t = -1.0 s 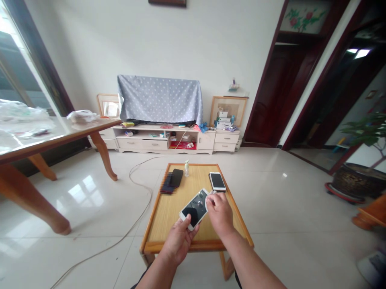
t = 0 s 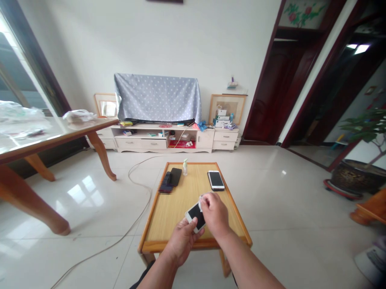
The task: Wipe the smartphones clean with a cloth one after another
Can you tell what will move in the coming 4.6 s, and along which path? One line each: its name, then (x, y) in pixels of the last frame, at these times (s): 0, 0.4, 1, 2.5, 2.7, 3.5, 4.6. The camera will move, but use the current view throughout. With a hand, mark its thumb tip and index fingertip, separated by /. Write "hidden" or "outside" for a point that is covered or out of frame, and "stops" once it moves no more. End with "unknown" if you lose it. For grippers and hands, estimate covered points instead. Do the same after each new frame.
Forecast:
white smartphone: (198, 214) (197, 215) (196, 205) (203, 210) (203, 212) (205, 209) (185, 197)
small white cloth: (201, 202) (198, 204) (196, 205) (214, 198) (210, 201) (192, 212) (199, 219)
left hand: (198, 219)/(200, 213) (198, 220)/(200, 213) (191, 214)/(191, 206) (196, 219)/(197, 211) (196, 219)/(198, 212) (197, 220)/(198, 210) (183, 208)/(182, 205)
right hand: (204, 200)/(203, 201) (200, 204)/(198, 205) (199, 206)/(197, 207) (216, 194)/(216, 198) unknown

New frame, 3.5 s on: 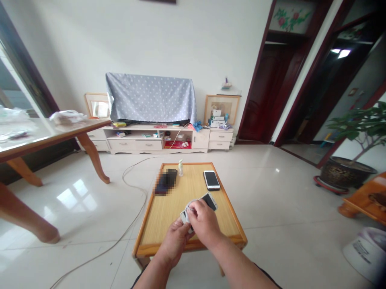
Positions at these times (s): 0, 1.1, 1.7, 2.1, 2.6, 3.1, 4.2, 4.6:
white smartphone: (201, 210) (182, 198) (184, 196) (186, 196) (193, 192) (213, 180) stops
small white cloth: (187, 213) (194, 219) (185, 226) (188, 227) (200, 214) (217, 194) (215, 191) (213, 194)
left hand: (193, 220)/(194, 210) (178, 209)/(178, 206) (184, 208)/(186, 213) unknown
right hand: (195, 206)/(194, 207) (197, 214)/(198, 214) (182, 214)/(183, 221) (187, 212)/(188, 220) (201, 202)/(201, 207) (218, 186)/(219, 190) (216, 183)/(218, 188) (213, 185)/(214, 190)

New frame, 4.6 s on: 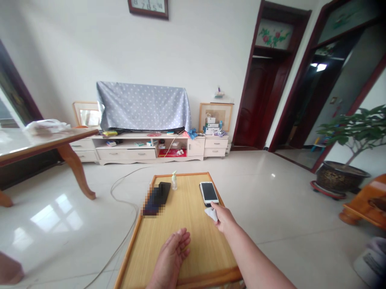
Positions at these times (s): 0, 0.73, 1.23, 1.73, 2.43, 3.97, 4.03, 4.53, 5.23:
small white cloth: (212, 214) (161, 211) (154, 211) (155, 228) (158, 264) (154, 214) (156, 216) (178, 262) (177, 272)
black smartphone: (162, 193) (160, 195) (160, 194) (159, 207) (157, 233) (150, 234) (151, 233) (150, 233) (147, 239)
red-backed smartphone: (152, 202) (152, 202) (152, 202) (152, 202) (152, 202) (156, 200) (157, 202) (172, 236) (160, 243)
left hand: (179, 230)/(185, 230) (148, 234)/(153, 235) (135, 235)/(143, 237) (135, 241)/(134, 236) (144, 256)/(143, 242) (135, 258)/(137, 240) (135, 257)/(136, 240) (138, 252)/(136, 240) (149, 253)/(172, 245)
right hand: (210, 202)/(212, 208) (156, 199)/(162, 202) (144, 202)/(154, 197) unknown

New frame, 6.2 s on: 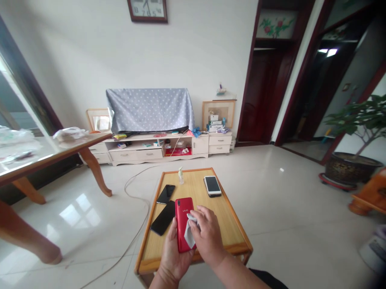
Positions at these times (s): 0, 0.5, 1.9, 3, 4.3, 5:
small white cloth: (190, 231) (180, 232) outside hidden hidden hidden
red-backed smartphone: (185, 223) (180, 226) outside hidden hidden hidden
left hand: (181, 220)/(190, 214) (175, 223)/(187, 216) outside outside outside unknown
right hand: (194, 222)/(190, 213) (182, 238)/(178, 220) outside unknown

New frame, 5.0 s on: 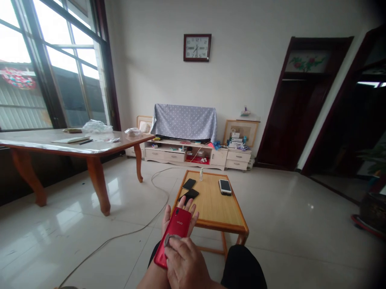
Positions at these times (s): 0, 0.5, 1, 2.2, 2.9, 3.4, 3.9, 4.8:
small white cloth: (169, 242) (163, 242) (170, 236) (180, 217) (154, 257) (180, 216) (175, 231) (161, 251)
red-backed smartphone: (177, 230) (174, 239) (172, 247) (172, 256) (173, 239) (169, 243) (169, 237) (177, 232)
right hand: (171, 259)/(163, 250) (158, 285)/(159, 249) (165, 279)/(166, 246) (172, 255)/(175, 224) outside/(154, 258) (171, 258)/(173, 225) (165, 284)/(169, 238) outside/(158, 259)

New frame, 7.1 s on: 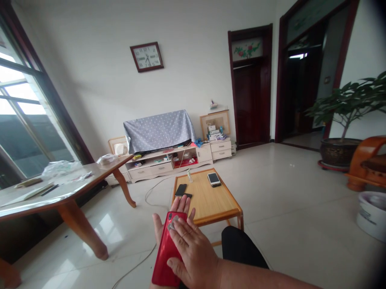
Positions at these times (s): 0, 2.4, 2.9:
small white cloth: (173, 223) (162, 259) (164, 259)
red-backed smartphone: (170, 249) (165, 241) (167, 241)
left hand: (158, 215)/(174, 197) (154, 219)/(162, 209) (156, 220)/(163, 210)
right hand: (169, 263)/(168, 230) (169, 268)/(160, 271) (170, 268)/(161, 272)

